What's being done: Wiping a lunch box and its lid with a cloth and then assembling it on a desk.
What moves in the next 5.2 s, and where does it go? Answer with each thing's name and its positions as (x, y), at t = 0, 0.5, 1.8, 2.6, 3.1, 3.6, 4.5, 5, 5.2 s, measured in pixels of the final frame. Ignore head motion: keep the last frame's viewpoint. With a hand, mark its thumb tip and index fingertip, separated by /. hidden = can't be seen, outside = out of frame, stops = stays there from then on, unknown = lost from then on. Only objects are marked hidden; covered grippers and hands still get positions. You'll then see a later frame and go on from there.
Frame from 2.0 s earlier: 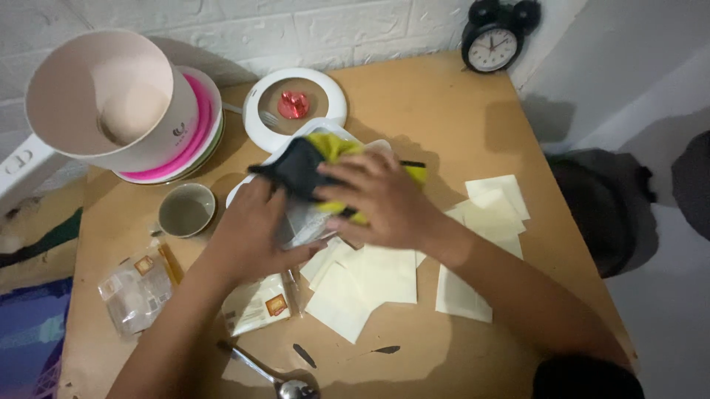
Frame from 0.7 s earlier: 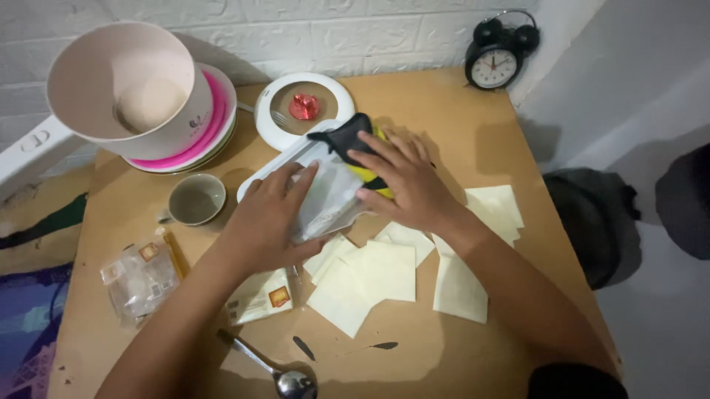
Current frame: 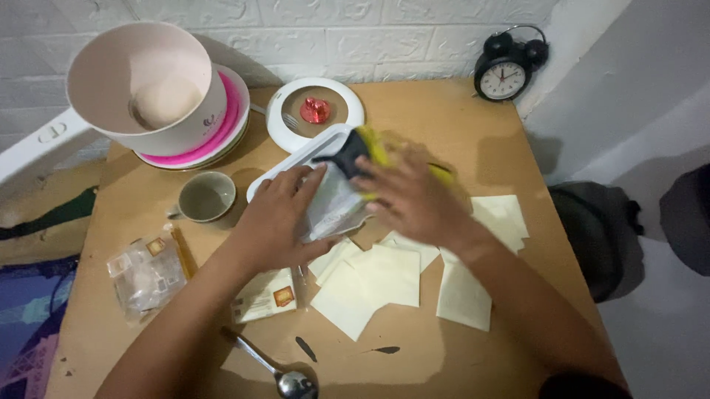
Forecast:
yellow and dark grey cloth: (369, 158) (375, 160) (398, 179) (454, 155) (433, 159) (441, 158) stops
clear plastic lunch box lid: (333, 197) (335, 197) (307, 119) (377, 182) (321, 181) (324, 184) stops
left hand: (333, 244)/(322, 164) (333, 243)/(322, 166) (250, 165)/(312, 144) (318, 242)/(354, 193) (311, 228)/(286, 158) (322, 238)/(289, 174) (314, 238)/(287, 175) stops
right hand: (369, 209)/(358, 180) (363, 208)/(357, 171) (407, 165)/(408, 146) (482, 145)/(485, 123) (425, 159)/(431, 127) (377, 200)/(375, 154) (376, 202)/(373, 155) stops

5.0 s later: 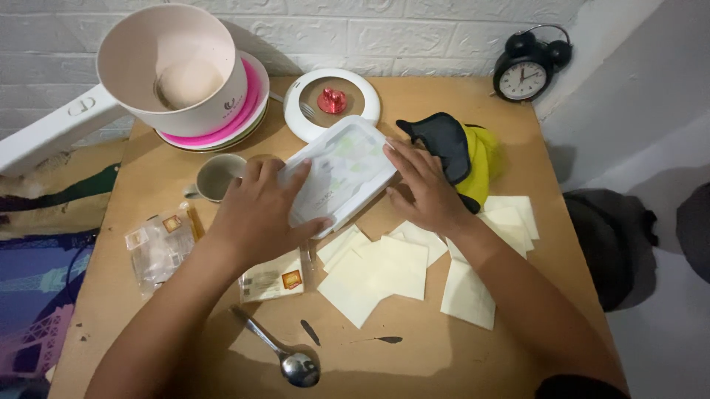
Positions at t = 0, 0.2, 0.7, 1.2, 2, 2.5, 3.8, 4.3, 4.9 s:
yellow and dark grey cloth: (456, 153) (456, 153) (443, 152) (441, 163) (423, 143) (369, 177) (383, 202) (390, 187) (372, 168)
clear plastic lunch box lid: (337, 173) (335, 174) (343, 174) (360, 186) (286, 107) (324, 126) (331, 142) (335, 142) (306, 128)
white lunch box base: (335, 180) (333, 181) (340, 182) (359, 192) (373, 205) stops
left hand: (324, 226)/(303, 166) (322, 228)/(302, 163) (323, 225)/(303, 158) (344, 227)/(327, 153) (252, 133)/(236, 113) (296, 163)/(284, 137) (297, 156)/(296, 136) (295, 159)/(297, 143) (308, 163)/(284, 133)
right hand: (391, 192)/(387, 147) (392, 194)/(384, 151) (434, 164)/(435, 127) (449, 156)/(449, 144) (453, 141)/(451, 130) (362, 210)/(361, 193) (328, 265)/(337, 236) (369, 197)/(387, 186) (386, 194)/(379, 175)

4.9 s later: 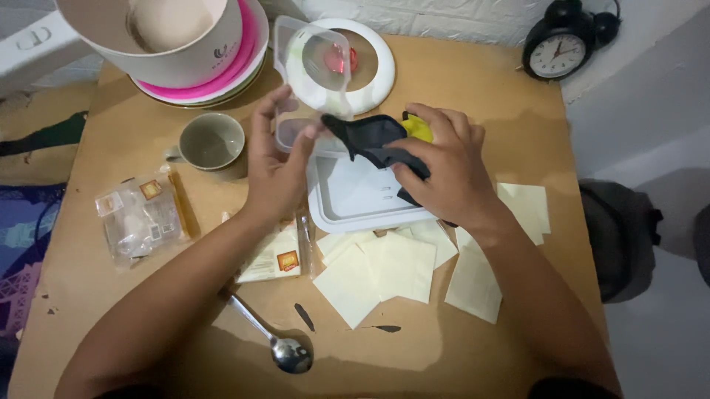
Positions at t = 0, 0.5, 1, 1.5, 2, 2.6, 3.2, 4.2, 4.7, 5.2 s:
yellow and dark grey cloth: (386, 142) (390, 147) (431, 163) (395, 197) (391, 190) (410, 191) (410, 188) (447, 168) stops
clear plastic lunch box lid: (313, 86) (342, 95) (333, 92) (316, 82) (318, 86) (322, 82) (326, 78) (352, 94) stops
left hand: (312, 129)/(286, 91) (334, 152)/(317, 115) (331, 150)/(312, 114) (319, 141)/(297, 111) (320, 146)/(300, 114) (323, 146)/(302, 112) (324, 143)/(307, 111) (336, 155)/(325, 121) (335, 158)/(326, 122) (337, 159)/(330, 125)
right hand: (397, 171)/(392, 150) (405, 170)/(404, 154) (431, 168)/(447, 159) (367, 227)/(402, 210) (332, 236)/(353, 185) (406, 196)/(416, 171) (392, 185)/(411, 171) (422, 154)/(436, 131) (428, 143)/(433, 134) (428, 142)/(440, 133)

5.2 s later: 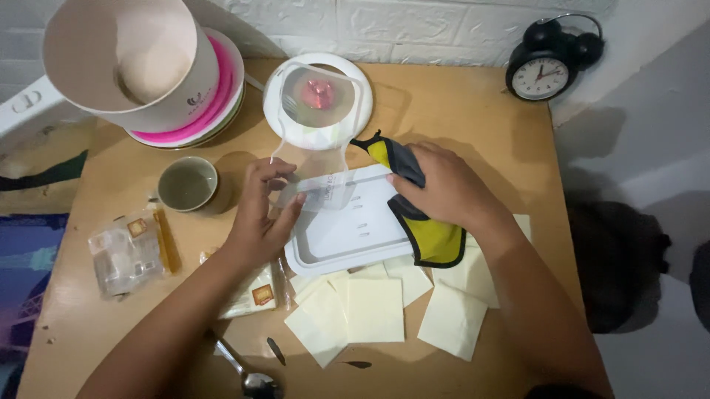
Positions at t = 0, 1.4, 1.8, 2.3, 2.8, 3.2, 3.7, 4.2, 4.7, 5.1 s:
yellow and dark grey cloth: (414, 199) (409, 197) (387, 197) (385, 202) (402, 224) (469, 219) (435, 231) stops
clear plastic lunch box lid: (316, 137) (314, 145) (314, 148) (312, 143) (307, 140) (311, 145) (325, 200) (342, 211) (348, 216) (352, 220)
left hand: (301, 198)/(290, 168) (299, 202)/(288, 172) (298, 201)/(288, 172) (301, 201)/(289, 171) (299, 199)/(286, 170) (296, 200)/(263, 148) (271, 199)/(284, 159) (291, 262)/(283, 160) (296, 271)/(290, 172) (300, 276)/(296, 182)
right hand: (392, 178)/(407, 166) (397, 179)/(398, 149) (369, 214)/(377, 197) (354, 255)/(379, 207) (380, 236)/(396, 232) (459, 164)/(466, 162) (393, 227)/(400, 142) (405, 249)/(397, 153) (411, 249)/(404, 152) (411, 256)/(398, 172)

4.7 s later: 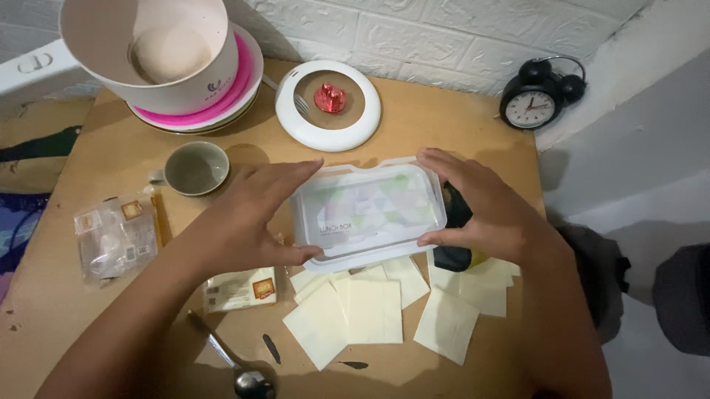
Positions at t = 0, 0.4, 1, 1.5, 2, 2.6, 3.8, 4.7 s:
left hand: (313, 260)/(319, 162) (316, 266)/(319, 173) (317, 265)/(313, 183) (317, 264)/(314, 184) (318, 267)/(314, 186) (318, 270)/(314, 187) (317, 264)/(317, 186) (318, 268)/(313, 193)
right hand: (423, 245)/(423, 154) (420, 253)/(411, 174) (421, 257)/(408, 182) (423, 259)/(405, 179) (422, 261)/(406, 179) (421, 258)/(409, 177) (423, 241)/(413, 169) (427, 241)/(414, 169)

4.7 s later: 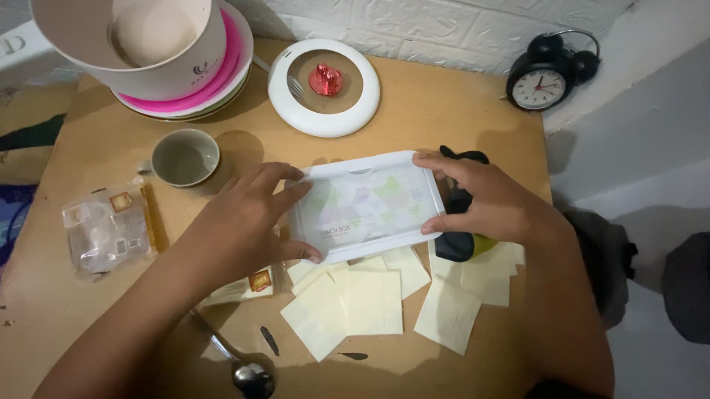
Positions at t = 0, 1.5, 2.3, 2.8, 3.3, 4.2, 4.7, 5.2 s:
left hand: (313, 264)/(307, 185) (312, 256)/(309, 183) (313, 256)/(307, 188) (309, 253)/(308, 191) (338, 290)/(343, 212) (312, 260)/(300, 218) (306, 248)/(292, 220) (339, 296)/(325, 256)
right hand: (427, 234)/(415, 158) (427, 233)/(415, 159) (425, 228)/(412, 160) (409, 224)/(400, 170) (368, 242)/(357, 216) (395, 208)/(400, 193) (405, 197)/(407, 190) (405, 196)/(407, 190)

